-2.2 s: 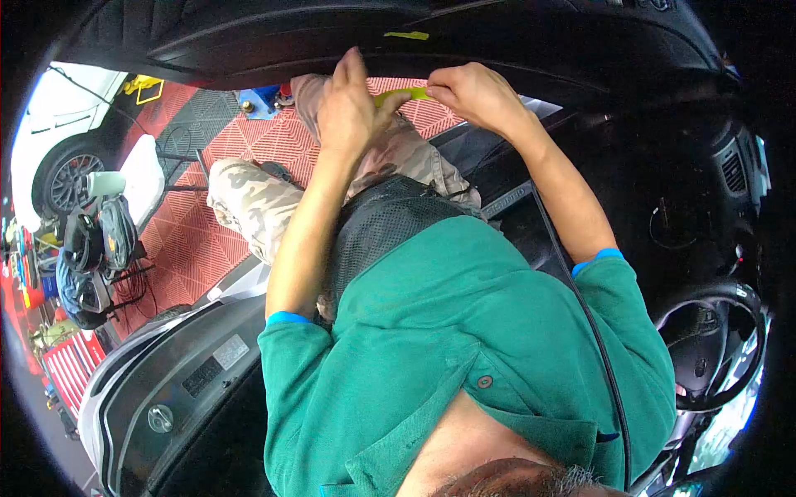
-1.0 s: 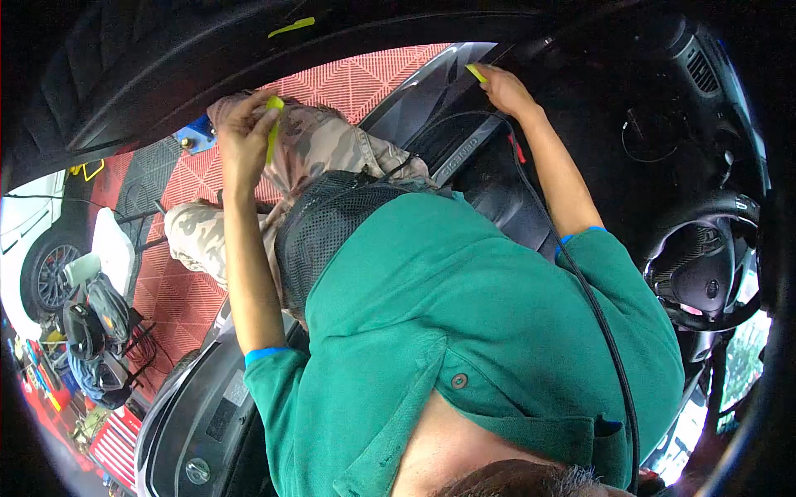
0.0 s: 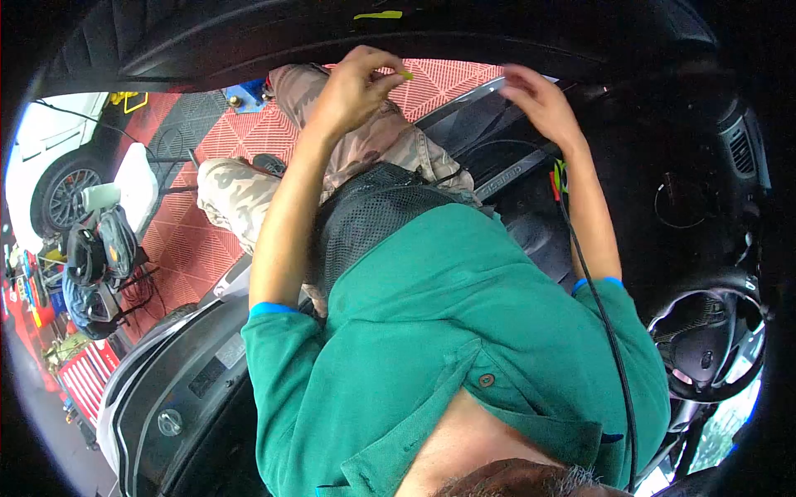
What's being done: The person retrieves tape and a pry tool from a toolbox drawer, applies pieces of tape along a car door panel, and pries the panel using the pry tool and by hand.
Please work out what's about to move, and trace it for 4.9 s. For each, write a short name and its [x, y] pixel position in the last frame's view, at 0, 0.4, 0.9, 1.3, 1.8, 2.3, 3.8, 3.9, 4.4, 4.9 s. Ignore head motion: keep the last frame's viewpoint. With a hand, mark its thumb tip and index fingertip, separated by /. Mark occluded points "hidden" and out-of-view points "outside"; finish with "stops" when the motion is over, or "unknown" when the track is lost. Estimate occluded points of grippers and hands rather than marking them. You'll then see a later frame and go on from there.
yellow-green tape strip: [404, 76] [413, 61] [390, 22] [394, 15] [395, 12] [393, 13] stops
left hand: [396, 76]/[398, 67] [401, 65]/[415, 45] [367, 28]/[365, 24] [364, 20]/[359, 16] [365, 12]/[356, 14] [364, 12]/[355, 15] [358, 9]/[337, 20] stops
right hand: [505, 95]/[508, 74] [411, 66]/[408, 44] [418, 26]/[413, 20] [422, 14]/[429, 15] [422, 13]/[436, 14] [421, 13]/[436, 13] [429, 13]/[446, 13] [422, 16]/[440, 17] [415, 10]/[404, 25] [376, 8]/[359, 31]

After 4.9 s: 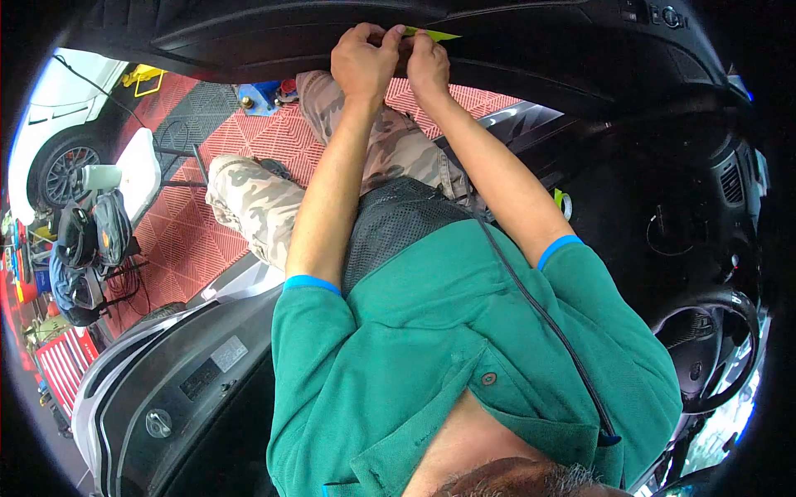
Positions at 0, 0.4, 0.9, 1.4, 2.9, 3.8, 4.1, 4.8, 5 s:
roll of yellow-green tape: [562, 204] [562, 204] [562, 204] [561, 203] [571, 130] [470, 87] [437, 97] [449, 105] [452, 102]
yellow-green tape strip: hidden hidden hidden hidden hidden hidden hidden [413, 89] [400, 78]
left hand: [400, 29]/[382, 37] [393, 31]/[378, 38] [406, 31]/[387, 44] [408, 36]/[374, 47] [469, 40]/[446, 59] [444, 75]/[428, 39] [427, 89]/[420, 78] [404, 88]/[382, 74] [415, 89]/[377, 48]
right hand: [420, 30]/[398, 49] [398, 40]/[398, 59] [517, 103]/[507, 107] [561, 210]/[562, 211] [562, 150]/[562, 147] [489, 118]/[489, 109] [453, 128]/[459, 113] [448, 101]/[447, 99] [436, 96]/[437, 92]

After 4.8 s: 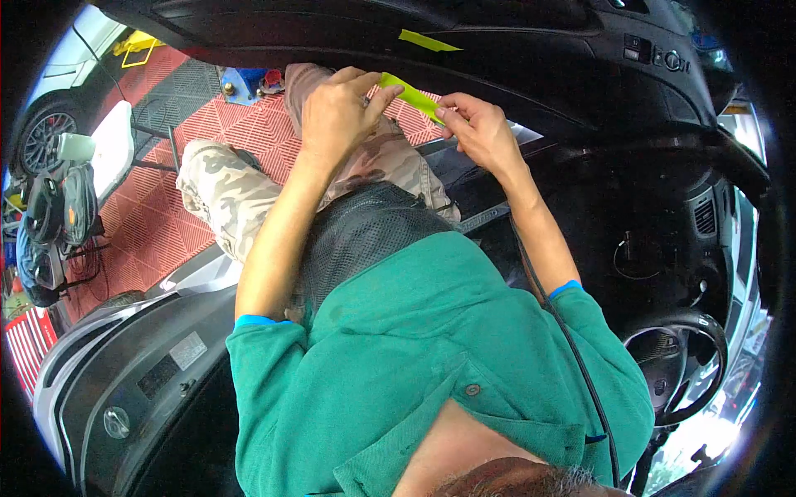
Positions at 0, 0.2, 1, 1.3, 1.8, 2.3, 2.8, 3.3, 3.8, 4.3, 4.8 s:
roll of yellow-green tape: [445, 116] [449, 113] [466, 103] [488, 116] [516, 182] [518, 185] [514, 228] stops
yellow-green tape strip: [409, 94] [397, 82] [420, 119] [389, 101] [387, 103] [408, 92] [417, 100] [436, 96] [424, 57] [427, 49] [426, 47]
left hand: [401, 92]/[381, 75] [411, 95]/[382, 48] [423, 106]/[418, 108] [394, 91]/[397, 87] [392, 104]/[398, 84] [401, 100]/[412, 79] [410, 102]/[417, 59] [435, 98]/[451, 59] [409, 57]/[412, 43] [412, 45]/[397, 37] [409, 41]/[384, 39]
right hand: [441, 111]/[439, 109] [431, 105]/[431, 101] [438, 125]/[439, 113] [483, 129]/[480, 113] [504, 190]/[512, 165] [504, 194]/[508, 174] [537, 190]/[545, 181] [446, 104]/[443, 97] [440, 64]/[438, 59] [444, 56]/[443, 54] [445, 54]/[445, 54]

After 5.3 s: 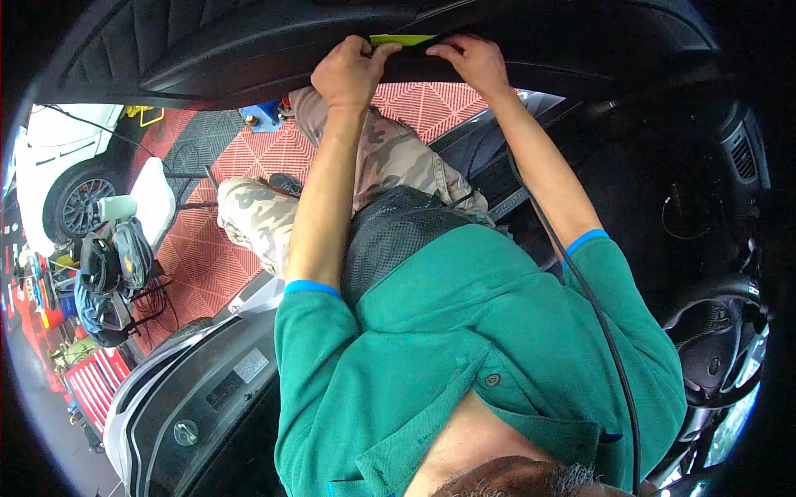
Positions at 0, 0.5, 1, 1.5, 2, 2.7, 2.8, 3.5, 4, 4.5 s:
roll of yellow-green tape: [546, 205] [546, 205] [546, 205] [549, 202] [598, 179] [398, 126] [400, 129] [413, 118] [421, 110] [429, 102]
left hand: [393, 46]/[363, 53] [380, 43]/[350, 54] [327, 66]/[311, 85] [301, 113]/[302, 125] [303, 108]/[300, 107] [403, 101]/[377, 65] [400, 107]/[393, 86] [376, 101]/[364, 89] [398, 125]/[395, 111] [405, 119]/[403, 115]
right hand: [434, 44]/[441, 43] [433, 37]/[431, 40] [503, 61]/[496, 62] [544, 198]/[561, 189] [609, 173]/[604, 168] [427, 136]/[414, 100] [426, 143]/[411, 112] [422, 116]/[418, 105] [418, 121]/[423, 116] [423, 127]/[428, 124]

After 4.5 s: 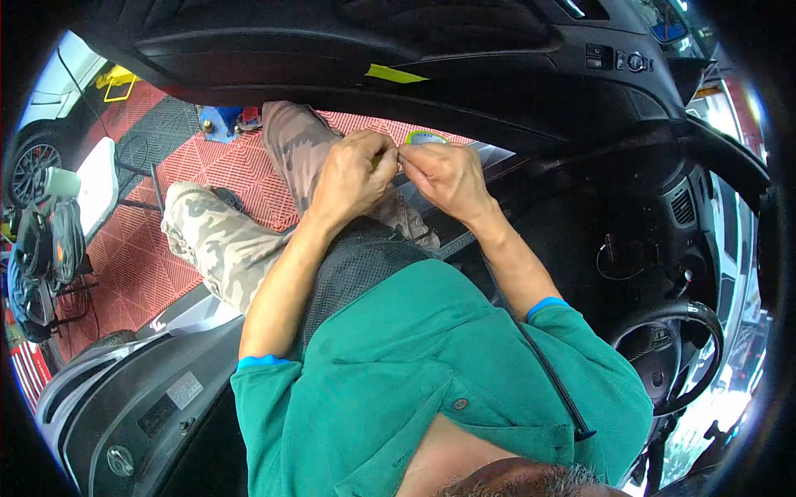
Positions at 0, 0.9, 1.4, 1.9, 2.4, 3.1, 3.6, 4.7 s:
roll of yellow-green tape: [425, 139] [496, 236] stops
yellow-green tape strip: hidden [361, 123] [421, 120] [399, 91] [393, 59] stops
left hand: [392, 151]/[389, 147] [357, 141]/[368, 106] [400, 129]/[435, 99] [385, 95]/[381, 85] [378, 64]/[359, 58] [378, 64]/[363, 58] [380, 65]/[368, 59] [370, 66]/[361, 54]
right hand: [406, 162]/[411, 160] [510, 205]/[523, 195] [427, 123]/[422, 92] [414, 90]/[415, 82] [419, 51]/[416, 43] [418, 58]/[417, 50] stops

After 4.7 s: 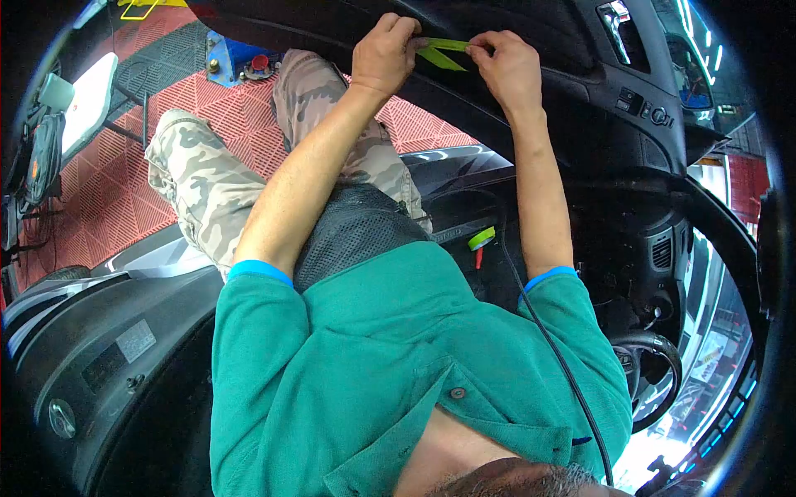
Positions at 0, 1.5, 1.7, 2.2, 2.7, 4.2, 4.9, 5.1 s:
yellow-green tape strip: [446, 43] [458, 45] [455, 45] [449, 43] [448, 43] [457, 44] [473, 43] hidden
left hand: [420, 41]/[417, 28] [443, 45]/[460, 22] [437, 41]/[456, 18] [424, 29]/[450, 19] [428, 31]/[451, 20] [441, 30]/[451, 21] [476, 40]/[459, 21] [460, 42]/[459, 26]
right hand: [471, 46]/[475, 40] [477, 45]/[478, 37] [477, 44]/[477, 37] [475, 41]/[476, 35] [476, 40]/[476, 33] [470, 40]/[478, 29] [493, 245]/[500, 250] [461, 269]/[468, 273]

